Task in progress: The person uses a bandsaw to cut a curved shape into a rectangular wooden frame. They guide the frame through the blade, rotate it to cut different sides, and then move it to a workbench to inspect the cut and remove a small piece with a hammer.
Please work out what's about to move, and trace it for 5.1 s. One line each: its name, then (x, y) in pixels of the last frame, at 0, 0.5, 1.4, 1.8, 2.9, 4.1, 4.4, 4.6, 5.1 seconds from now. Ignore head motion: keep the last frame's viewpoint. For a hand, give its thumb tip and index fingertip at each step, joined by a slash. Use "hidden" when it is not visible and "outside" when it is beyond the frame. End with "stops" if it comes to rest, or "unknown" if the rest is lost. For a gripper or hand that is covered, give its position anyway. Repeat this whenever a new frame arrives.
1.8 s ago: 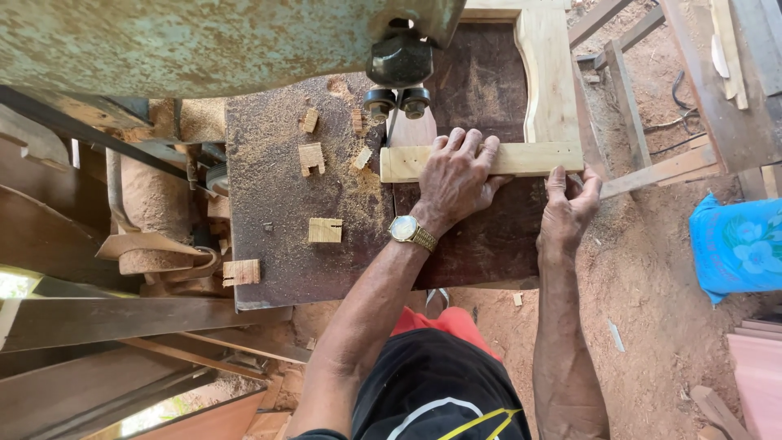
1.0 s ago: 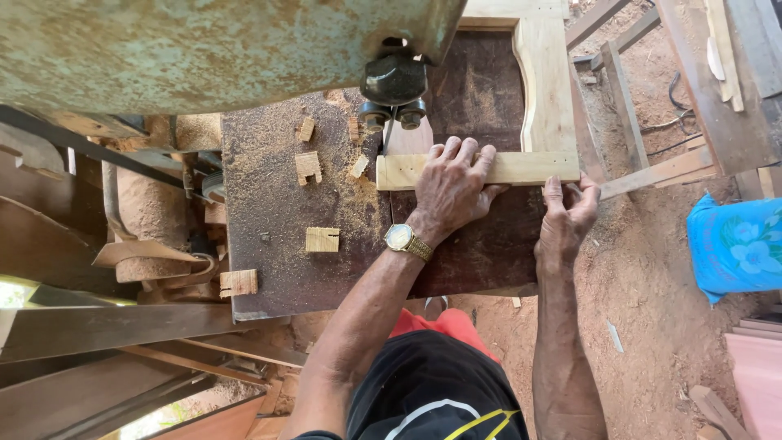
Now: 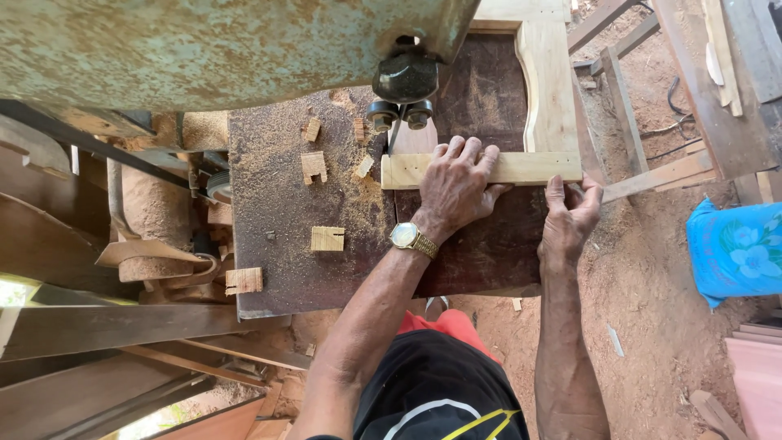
rectangular wooden frame: (480, 93) (481, 91) (480, 89) (480, 86) (479, 82) (479, 78) stops
left hand: (508, 190)/(492, 147) (508, 188)/(491, 147) (507, 186)/(491, 146) (507, 184)/(491, 144) (505, 179)/(492, 137) (506, 173)/(490, 133) stops
right hand: (553, 178)/(571, 174) (554, 175)/(573, 171) (553, 174)/(571, 169) (553, 171)/(572, 167) (552, 167)/(571, 163) (552, 161)/(571, 159) stops

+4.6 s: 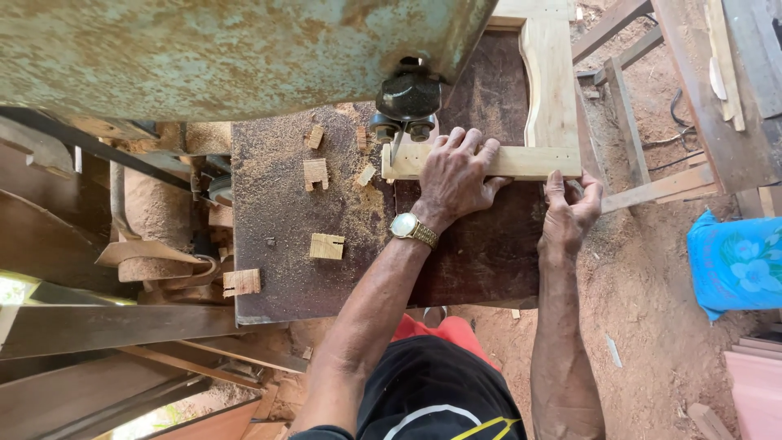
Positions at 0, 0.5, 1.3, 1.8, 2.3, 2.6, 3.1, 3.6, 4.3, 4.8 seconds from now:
rectangular wooden frame: (483, 88) (482, 86) (481, 85) (492, 82) (551, 186) (568, 273) (549, 312) (519, 284) (506, 284) (500, 274)
left hand: (504, 183)/(492, 144) (505, 181)/(493, 140) (503, 181)/(492, 142) (502, 178)/(494, 140) (565, 279)/(585, 244) (557, 405)/(580, 354) (428, 394)/(508, 340) (431, 389)/(452, 327) (453, 433)/(436, 323) (457, 385)/(424, 310)
right hand: (553, 173)/(572, 169) (553, 171)/(572, 170) (553, 170)/(570, 168) (551, 172)/(571, 169) (617, 244)/(651, 255) (634, 304)/(677, 282) (608, 260)/(625, 210) (577, 247)/(615, 197) (586, 347)/(602, 324) (578, 337)/(594, 312)

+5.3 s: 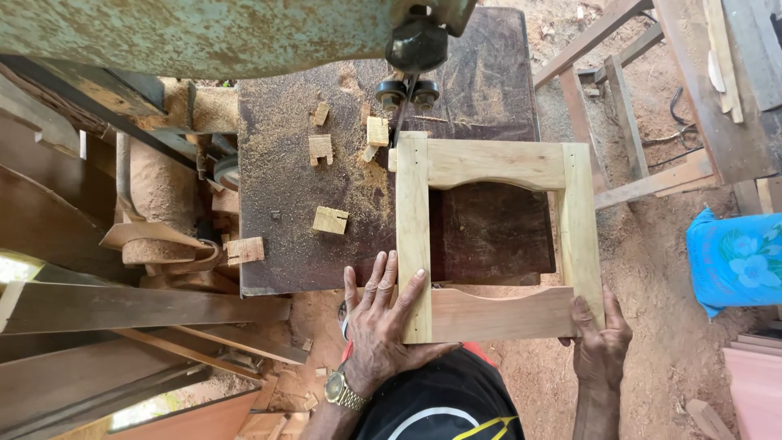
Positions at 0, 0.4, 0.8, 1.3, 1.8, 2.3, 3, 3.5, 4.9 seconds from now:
rectangular wooden frame: (496, 240) (494, 236) (493, 236) (493, 233) (494, 230) (494, 227) (493, 221) (493, 217) (525, 153)
left hand: (455, 343)/(423, 272) (454, 340)/(421, 267) (455, 338)/(422, 265) (456, 339)/(422, 264) (456, 333)/(422, 262) (453, 328)/(422, 256) (454, 323)/(421, 252) (455, 322)/(419, 250) (529, 249)/(506, 207)
right hand: (577, 300)/(597, 275) (576, 299)/(596, 276) (576, 297)/(594, 272) (576, 294)/(594, 270) (577, 291)/(592, 267) (574, 288)/(589, 265) (575, 283)/(592, 260) (574, 279)/(591, 256) (591, 233)/(601, 236)

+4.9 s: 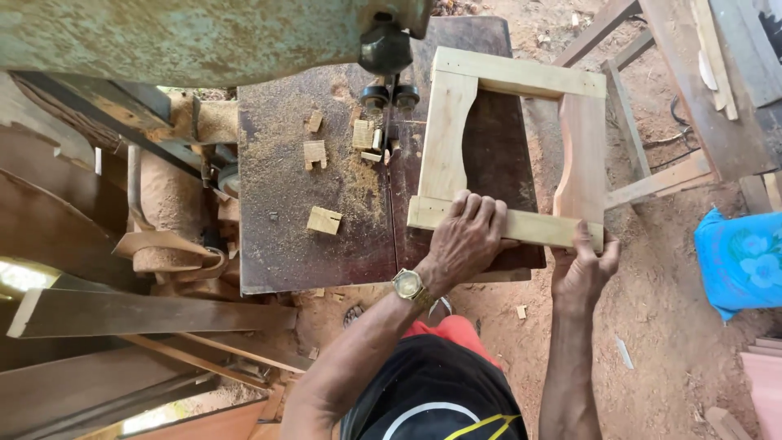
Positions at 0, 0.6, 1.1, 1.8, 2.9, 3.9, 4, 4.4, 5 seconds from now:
rectangular wooden frame: (513, 149) (500, 125) (482, 107) (473, 97) (475, 97) (474, 91) stops
left hand: (519, 241)/(496, 201) (503, 208)/(500, 175) (501, 197)/(488, 156) (498, 184)/(481, 144) (506, 184)/(482, 138) (504, 180)/(484, 140) stops
right hand: (581, 225)/(592, 228) (569, 202)/(592, 202) (551, 184)/(571, 175) (544, 169)/(565, 161) (541, 173)/(565, 163) (541, 166)/(565, 155) stops

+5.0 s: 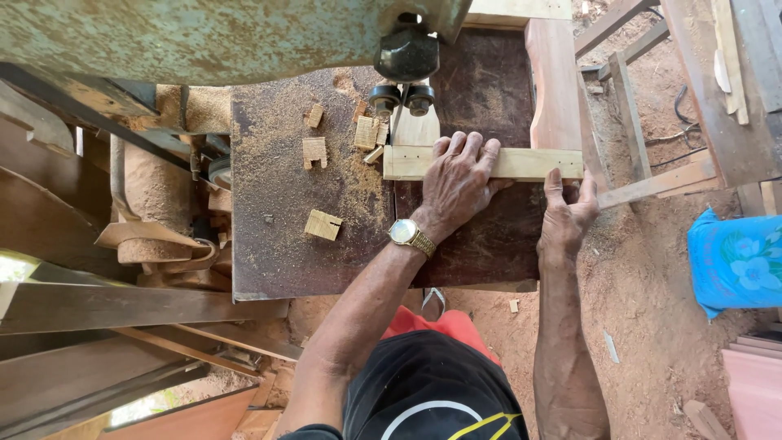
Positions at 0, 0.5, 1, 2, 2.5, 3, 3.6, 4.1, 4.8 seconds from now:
rectangular wooden frame: (484, 88) (483, 87) (484, 85) (484, 83) (483, 81) (484, 78) (483, 74) (483, 71) (485, 67)
left hand: (511, 186)/(492, 142) (511, 184)/(494, 140) (511, 182)/(493, 138) (511, 181)/(492, 139) (512, 177)/(490, 136) (512, 175)/(490, 133) (512, 170)/(491, 129) (512, 168)/(491, 126) (511, 164)/(494, 120)
right hand: (551, 170)/(575, 159) (551, 169)/(573, 158) (550, 168)/(572, 157) (550, 168)/(571, 159) (549, 164)/(568, 158) (550, 161)/(571, 153) (550, 157)/(571, 150) (549, 155)/(571, 147) (550, 150)/(570, 144)

